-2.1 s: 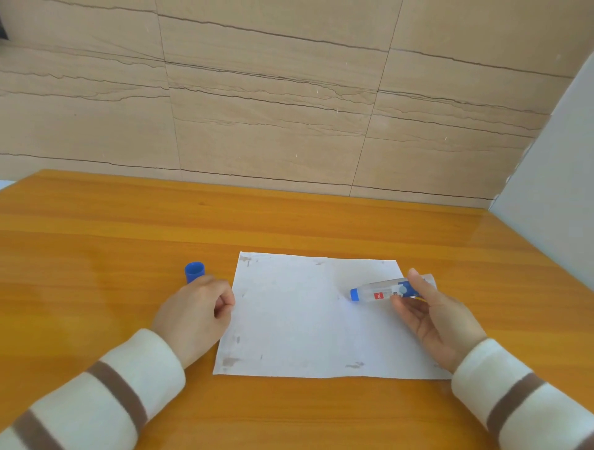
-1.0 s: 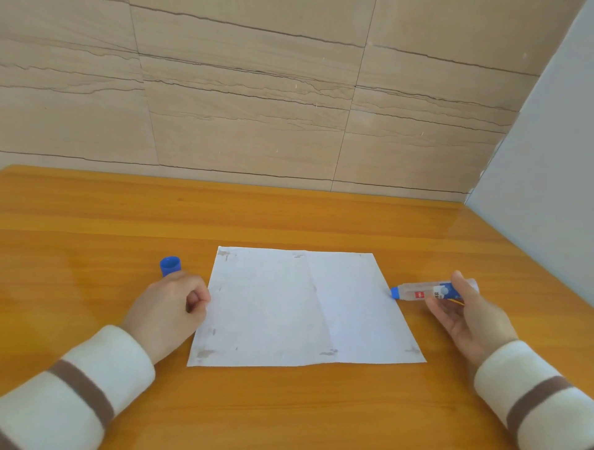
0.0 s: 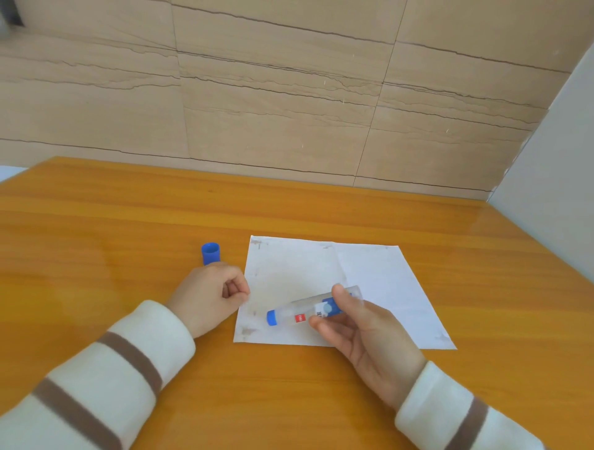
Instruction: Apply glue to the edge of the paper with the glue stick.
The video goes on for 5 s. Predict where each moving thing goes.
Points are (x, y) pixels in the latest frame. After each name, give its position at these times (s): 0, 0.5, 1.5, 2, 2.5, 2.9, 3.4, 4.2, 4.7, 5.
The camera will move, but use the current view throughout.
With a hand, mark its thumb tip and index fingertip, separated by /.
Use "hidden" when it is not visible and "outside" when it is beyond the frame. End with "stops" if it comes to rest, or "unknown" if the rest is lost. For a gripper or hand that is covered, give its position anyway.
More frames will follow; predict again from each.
clear glue stick with blue label: (314, 306) (281, 316) (344, 310) (380, 316) (390, 322) (400, 325) (423, 329) (491, 324) (480, 328) (489, 331)
right hand: (331, 286)/(312, 298) (298, 293)/(282, 307) (365, 292)/(344, 304) (403, 300)/(380, 310) (412, 307)/(390, 315) (423, 310)/(399, 317) (448, 312)/(422, 320) (521, 303)/(491, 316) (507, 305)/(475, 316) (517, 308)/(484, 316)

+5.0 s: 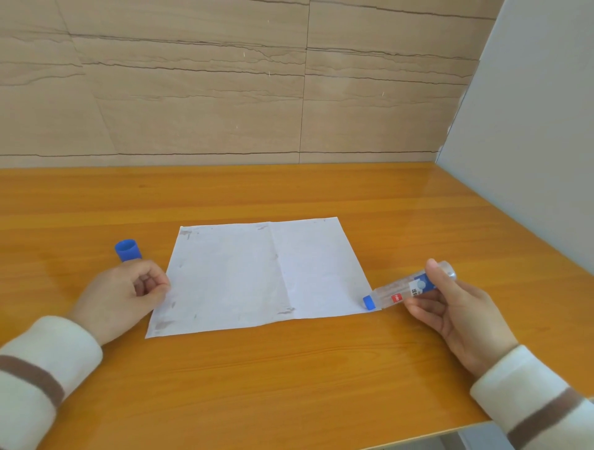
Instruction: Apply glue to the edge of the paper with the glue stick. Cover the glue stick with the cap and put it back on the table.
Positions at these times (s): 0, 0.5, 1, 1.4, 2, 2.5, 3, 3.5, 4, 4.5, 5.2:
clear glue stick with blue label: (409, 288) (424, 283) (391, 261) (332, 244) (209, 221) (146, 217) (64, 201) (73, 214) (81, 215) (97, 219) (111, 224)
blue glue stick cap: (128, 251) (128, 251) (128, 251) (128, 251) (128, 251) (128, 251) (128, 251) (128, 251) (135, 239) (143, 186) (112, 188)
left hand: (162, 291)/(167, 292) (161, 292)/(167, 293) (163, 290)/(168, 291) (157, 277)/(160, 278) (191, 248)/(200, 215) (129, 202)/(154, 195) (57, 185)/(76, 177) (77, 202)/(76, 193) (84, 205)/(88, 198) (111, 217)/(111, 206) (123, 223)/(126, 207)
right hand: (427, 262)/(409, 274) (446, 259)/(425, 273) (418, 244)/(395, 251) (351, 237)/(348, 243) (231, 218)/(203, 227) (173, 217)/(138, 266) (137, 248)/(124, 255) (119, 260)/(127, 230) (134, 248)/(140, 231) (148, 197)/(130, 175) (135, 192)/(94, 171)

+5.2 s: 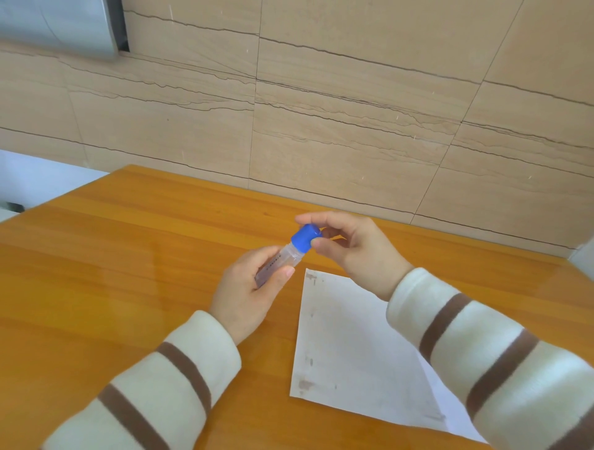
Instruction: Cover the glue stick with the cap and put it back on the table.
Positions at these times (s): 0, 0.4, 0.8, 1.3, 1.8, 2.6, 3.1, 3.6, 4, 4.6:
blue glue stick cap: (305, 238) (304, 241) (306, 246) (310, 251) (312, 251) (313, 255) (307, 251) (299, 242) (281, 241) (271, 235)
left hand: (290, 266)/(293, 249) (290, 264)/(301, 250) (293, 269)/(299, 259) (298, 270)/(304, 260) (299, 271)/(304, 258) (300, 275)/(306, 260) (296, 271)/(302, 256) (292, 271)/(293, 247) (281, 269)/(282, 250) (275, 268)/(276, 249)
right hand: (311, 240)/(295, 218) (313, 243)/(293, 223) (305, 240)/(301, 235) (304, 241)/(308, 226) (317, 257)/(303, 234) (312, 237)/(319, 256) (305, 237)/(306, 243) (293, 236)/(296, 232) (275, 238)/(272, 229) (275, 233)/(267, 211)

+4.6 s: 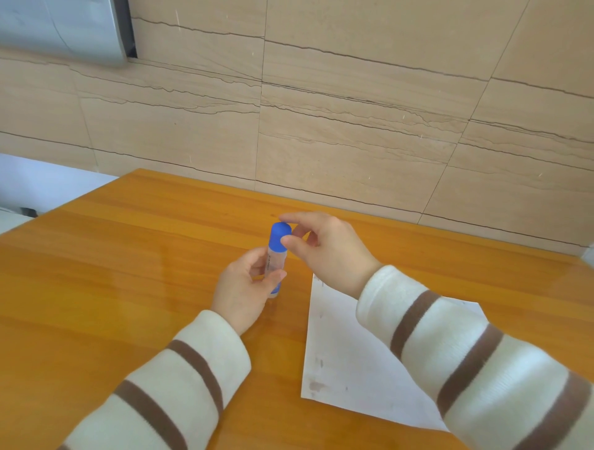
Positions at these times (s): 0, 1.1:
left hand: (284, 269)/(284, 250) (277, 287)/(273, 270)
right hand: (283, 235)/(275, 213) (403, 298)/(399, 282)

